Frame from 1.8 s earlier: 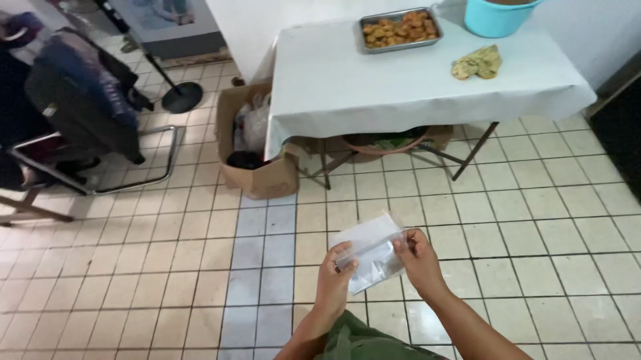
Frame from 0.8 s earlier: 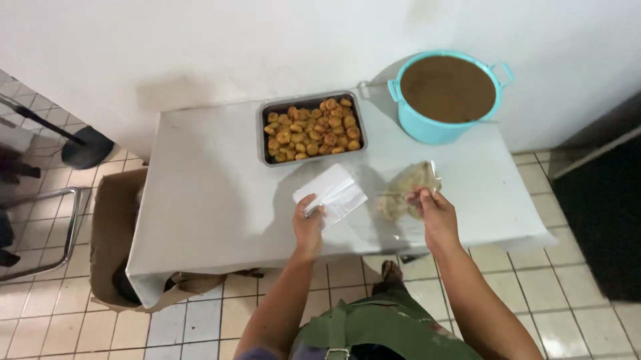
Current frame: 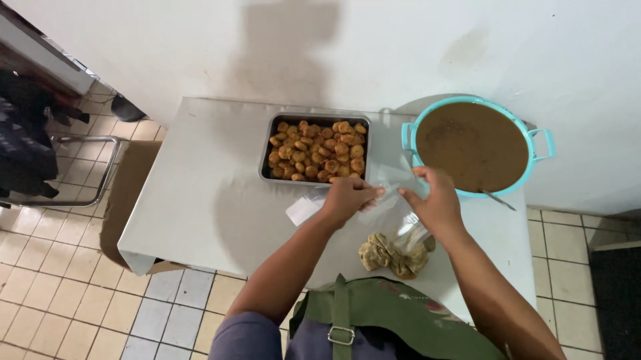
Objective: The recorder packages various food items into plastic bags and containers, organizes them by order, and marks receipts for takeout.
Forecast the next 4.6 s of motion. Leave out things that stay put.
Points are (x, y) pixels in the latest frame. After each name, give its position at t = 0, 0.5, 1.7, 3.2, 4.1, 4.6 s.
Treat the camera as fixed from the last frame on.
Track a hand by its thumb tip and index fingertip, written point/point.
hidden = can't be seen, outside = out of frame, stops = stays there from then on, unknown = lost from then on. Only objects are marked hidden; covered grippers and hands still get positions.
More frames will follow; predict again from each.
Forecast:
small clear plastic bag: (397, 208) (399, 216) (415, 205) (397, 215) (397, 218) (396, 221)
metal ladle with white handle: (498, 200) (498, 200) (498, 200) (502, 141) (495, 161) (467, 148)
left hand: (380, 189)/(374, 195) (386, 193)/(379, 199) (413, 216)/(412, 189) (387, 200)/(384, 202) (385, 201)/(388, 204) (382, 204)/(386, 207)
right hand: (402, 190)/(416, 172) (413, 202)/(414, 204) (418, 216)/(435, 190) (501, 141)/(503, 140) (529, 159)/(515, 160) (476, 152)/(471, 152)

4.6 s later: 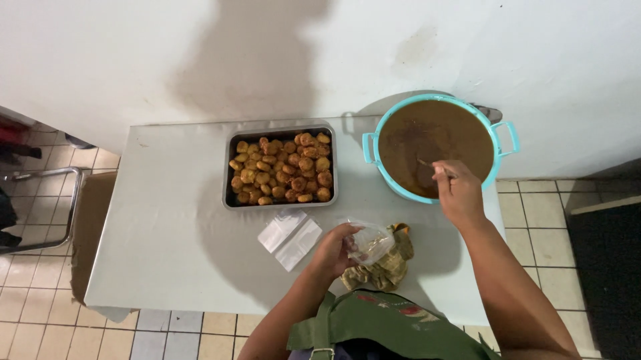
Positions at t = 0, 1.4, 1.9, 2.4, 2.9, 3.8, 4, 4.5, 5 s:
metal ladle with white handle: (430, 166) (453, 168) (468, 163) (474, 157) (452, 176) (483, 172) (481, 168) (475, 156) (480, 170)
right hand: (440, 167)/(436, 166) (490, 162)/(479, 163) (505, 168)/(494, 168) (475, 180)/(477, 173) (463, 167)/(464, 164) (521, 161)/(507, 165) (520, 157)/(506, 161) (483, 173)/(482, 168) (514, 158)/(502, 160)

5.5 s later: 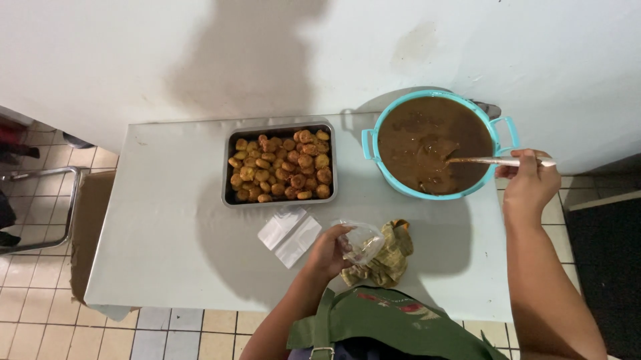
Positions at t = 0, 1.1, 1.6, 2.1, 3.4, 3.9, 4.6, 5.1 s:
small clear plastic bag: (361, 242) (412, 155) (436, 147) (411, 133) (440, 129) (426, 124) (430, 129) (431, 131)
metal ladle with white handle: (479, 160) (519, 147) (468, 171) (499, 158) (504, 144) (512, 150) (544, 124) (502, 151)
left hand: (346, 228)/(351, 229) (399, 135)/(403, 138) (422, 123)/(432, 120) (392, 117)/(403, 117) (409, 104)/(440, 97) (392, 104)/(421, 102) (398, 108)/(425, 107) (398, 107)/(429, 102)
right hand: (528, 154)/(515, 155) (592, 141)/(575, 142) (471, 211)/(472, 208) (542, 160)/(529, 161) (546, 181)/(543, 174) (547, 156)/(539, 158) (631, 125)/(610, 128) (533, 204)/(534, 193)

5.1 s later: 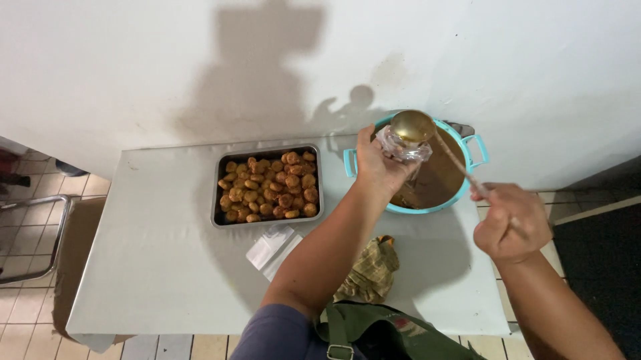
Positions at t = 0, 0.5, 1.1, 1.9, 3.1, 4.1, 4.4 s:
small clear plastic bag: (403, 149) (371, 188) (348, 262) (336, 256) (283, 284) (314, 275) (324, 265)
metal ladle with white handle: (456, 162) (454, 173) (462, 201) stops
left hand: (371, 127)/(400, 123) (360, 159)/(374, 160) (356, 235)/(358, 239) (326, 232)/(324, 230) (321, 249)/(317, 242) (325, 235)/(308, 201) (332, 244)/(316, 226)
right hand: (485, 208)/(488, 199) (474, 172)/(473, 172) (479, 199)/(488, 196) (373, 222)/(378, 224) (358, 231)/(366, 249) (334, 249)/(334, 242) (332, 254)/(338, 247)

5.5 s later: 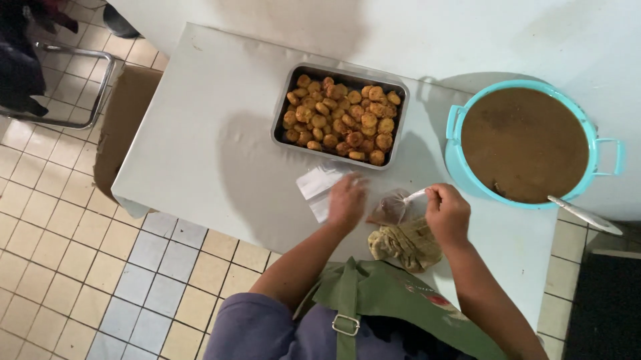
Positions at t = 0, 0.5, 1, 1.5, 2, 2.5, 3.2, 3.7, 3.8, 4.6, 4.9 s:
folded stack of clear plastic bags: (319, 190) (323, 186) (333, 182) (341, 191) (334, 198) (325, 188) stops
small clear plastic bag: (389, 209) (393, 170) stops
small clear plastic bag: hidden hidden (377, 173) (412, 162) (462, 171) (445, 175) (436, 193) (407, 220) (403, 225) (427, 215) (434, 210)
left hand: (369, 197)/(367, 184) (352, 205)/(355, 203) (339, 204)/(337, 203) (326, 180)/(320, 183) (333, 161)/(327, 151) (414, 192)/(414, 182) (411, 208)/(404, 188) (402, 191)/(405, 195) (409, 196)/(404, 202) (426, 212)/(429, 188) (418, 218)/(422, 195)
right hand: (428, 191)/(433, 190) (359, 208)/(358, 190) (393, 185)/(397, 179) (453, 165)/(454, 160) (486, 190)/(469, 182) (449, 212)/(436, 207) (435, 216)/(429, 220) (405, 209)/(415, 191) (404, 216)/(412, 201) (452, 215)/(458, 188) (462, 218)/(461, 190)

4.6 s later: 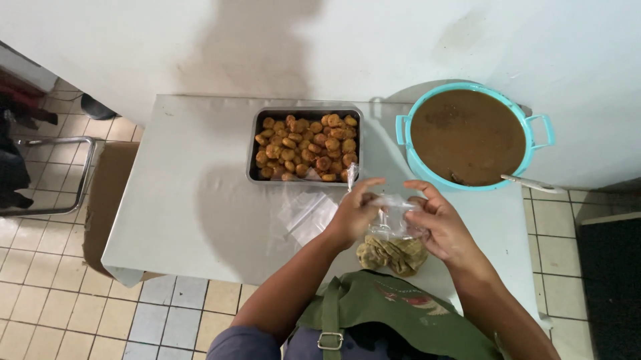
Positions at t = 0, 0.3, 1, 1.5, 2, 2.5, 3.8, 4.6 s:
small clear plastic bag: (393, 215) (401, 211) (388, 209) (393, 220) (395, 211) (392, 212) (396, 179) (462, 137)
metal ladle with white handle: (527, 183) (527, 183) (520, 177) (492, 127) (507, 147) (510, 136) (531, 150) (522, 148)
left hand: (391, 213)/(389, 191) (389, 221)/(388, 199) (381, 204)/(391, 179) (384, 206)/(387, 204) (383, 196)/(392, 199) (382, 196)/(391, 199) (392, 164)/(395, 165) (446, 116)/(459, 110)
right hand: (413, 210)/(412, 185) (425, 211)/(419, 188) (529, 176)/(526, 173) (482, 146)/(481, 141) (531, 140)/(515, 147) (526, 144)/(515, 146) (570, 145)/(554, 150) (497, 204)/(500, 198)

